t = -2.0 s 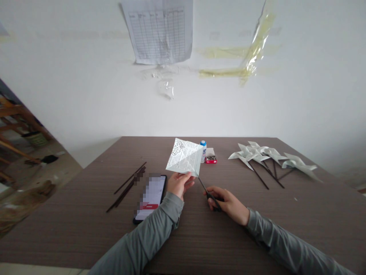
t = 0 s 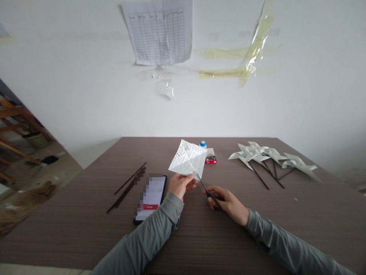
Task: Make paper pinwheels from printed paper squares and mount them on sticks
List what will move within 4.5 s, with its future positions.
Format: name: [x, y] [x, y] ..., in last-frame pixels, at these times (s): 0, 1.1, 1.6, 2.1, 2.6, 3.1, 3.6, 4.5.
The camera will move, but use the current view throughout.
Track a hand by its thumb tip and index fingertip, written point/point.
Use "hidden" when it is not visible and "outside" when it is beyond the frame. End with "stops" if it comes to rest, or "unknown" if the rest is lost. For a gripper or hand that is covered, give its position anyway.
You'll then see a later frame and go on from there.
printed paper square: [189, 160] [192, 161] [194, 161] [195, 162] [191, 160] [205, 176] [208, 170] [205, 169]
black-handled scissors: [208, 193] [207, 191] [207, 189] [207, 189] [208, 194] [233, 173] [230, 172] [224, 176]
left hand: [198, 176]/[191, 175] [201, 177]/[193, 175] [201, 178]/[194, 177] [203, 179]/[194, 178] [193, 171]/[190, 171] [200, 182]/[196, 182] [203, 182]/[197, 179] [209, 183]/[201, 180]
right hand: [200, 198]/[202, 197] [199, 195]/[200, 195] [198, 193]/[196, 192] [198, 192]/[200, 194] [202, 199]/[202, 200] [222, 171]/[228, 168] [218, 174]/[225, 172] [212, 176]/[221, 174]

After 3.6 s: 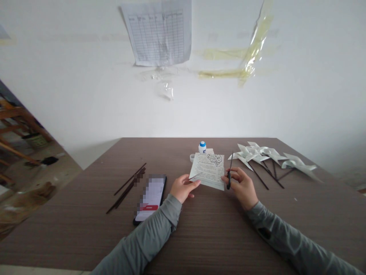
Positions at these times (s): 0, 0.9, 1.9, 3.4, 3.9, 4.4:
printed paper square: [208, 170] [205, 170] [184, 159] hidden hidden [188, 159]
black-handled scissors: [230, 173] [224, 176] [211, 197] stops
left hand: [203, 182]/[197, 180] [209, 183]/[201, 181] [192, 172]/[185, 171] unknown
right hand: [218, 175]/[225, 172] [211, 176]/[221, 174] [202, 201]/[203, 199] stops

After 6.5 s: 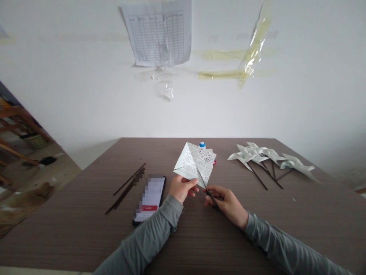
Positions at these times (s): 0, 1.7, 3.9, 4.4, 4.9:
printed paper square: hidden [205, 180] [185, 160] stops
black-handled scissors: [208, 192] [228, 170] [214, 190] [208, 195] [208, 195]
right hand: [197, 198]/[201, 196] [219, 173]/[223, 168] [206, 190]/[205, 188] [202, 200]/[200, 199] [201, 202]/[199, 201]

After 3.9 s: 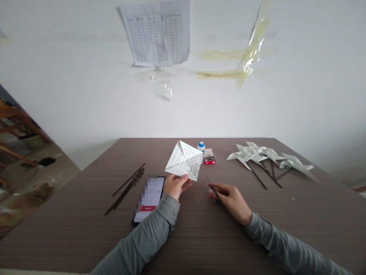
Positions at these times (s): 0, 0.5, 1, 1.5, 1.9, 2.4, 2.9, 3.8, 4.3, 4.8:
black-handled scissors: [213, 189] [208, 194] [207, 195] [207, 195] [207, 195] [207, 195] [207, 195] [207, 193] stops
right hand: [205, 190]/[204, 187] [201, 200]/[199, 199] [200, 201]/[199, 200] [200, 200]/[199, 200] [200, 200]/[199, 200] [199, 201]/[199, 199] [199, 201]/[198, 200] [199, 199]/[199, 198] stops

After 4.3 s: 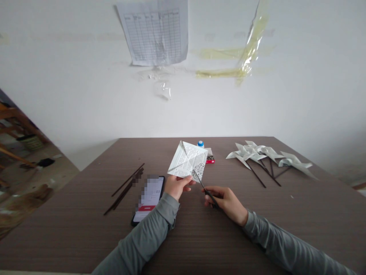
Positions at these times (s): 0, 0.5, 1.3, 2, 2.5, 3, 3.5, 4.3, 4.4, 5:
printed paper square: [189, 161] [190, 162] [192, 163] [188, 164] [200, 170] [203, 172] [204, 169] [202, 172] [201, 171] [183, 160]
black-handled scissors: [206, 191] [206, 190] [205, 189] [210, 191] [224, 175] [222, 176] [221, 176] [222, 174] [223, 174] [212, 191]
right hand: [198, 197]/[199, 196] [198, 196]/[200, 197] [197, 196]/[199, 196] [204, 197]/[204, 191] [215, 179]/[220, 173] [212, 179]/[219, 175] [210, 179]/[219, 175] [209, 177]/[219, 173] [209, 176]/[218, 173] [206, 192]/[203, 187]

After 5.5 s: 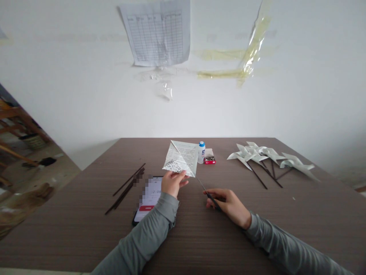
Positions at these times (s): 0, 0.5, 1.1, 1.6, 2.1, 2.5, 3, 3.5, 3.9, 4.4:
printed paper square: [181, 158] [183, 159] [183, 159] [184, 159] [184, 159] [187, 160] [187, 161] [189, 161] [192, 163] [194, 162]
left hand: [188, 171]/[180, 171] [188, 172]/[182, 171] [188, 172]/[182, 171] [190, 172]/[183, 171] [189, 173]/[184, 172] [192, 174]/[186, 173] [193, 174]/[187, 173] [194, 175]/[188, 174] [196, 178]/[191, 175] [196, 178]/[192, 176]
right hand: [203, 200]/[200, 196] [201, 201]/[199, 198] [201, 201]/[200, 199] [201, 201]/[199, 198] [200, 199]/[199, 198] [199, 198]/[199, 198] [199, 199]/[199, 196] [199, 198]/[199, 197] [199, 196]/[199, 195] [198, 195]/[198, 194]

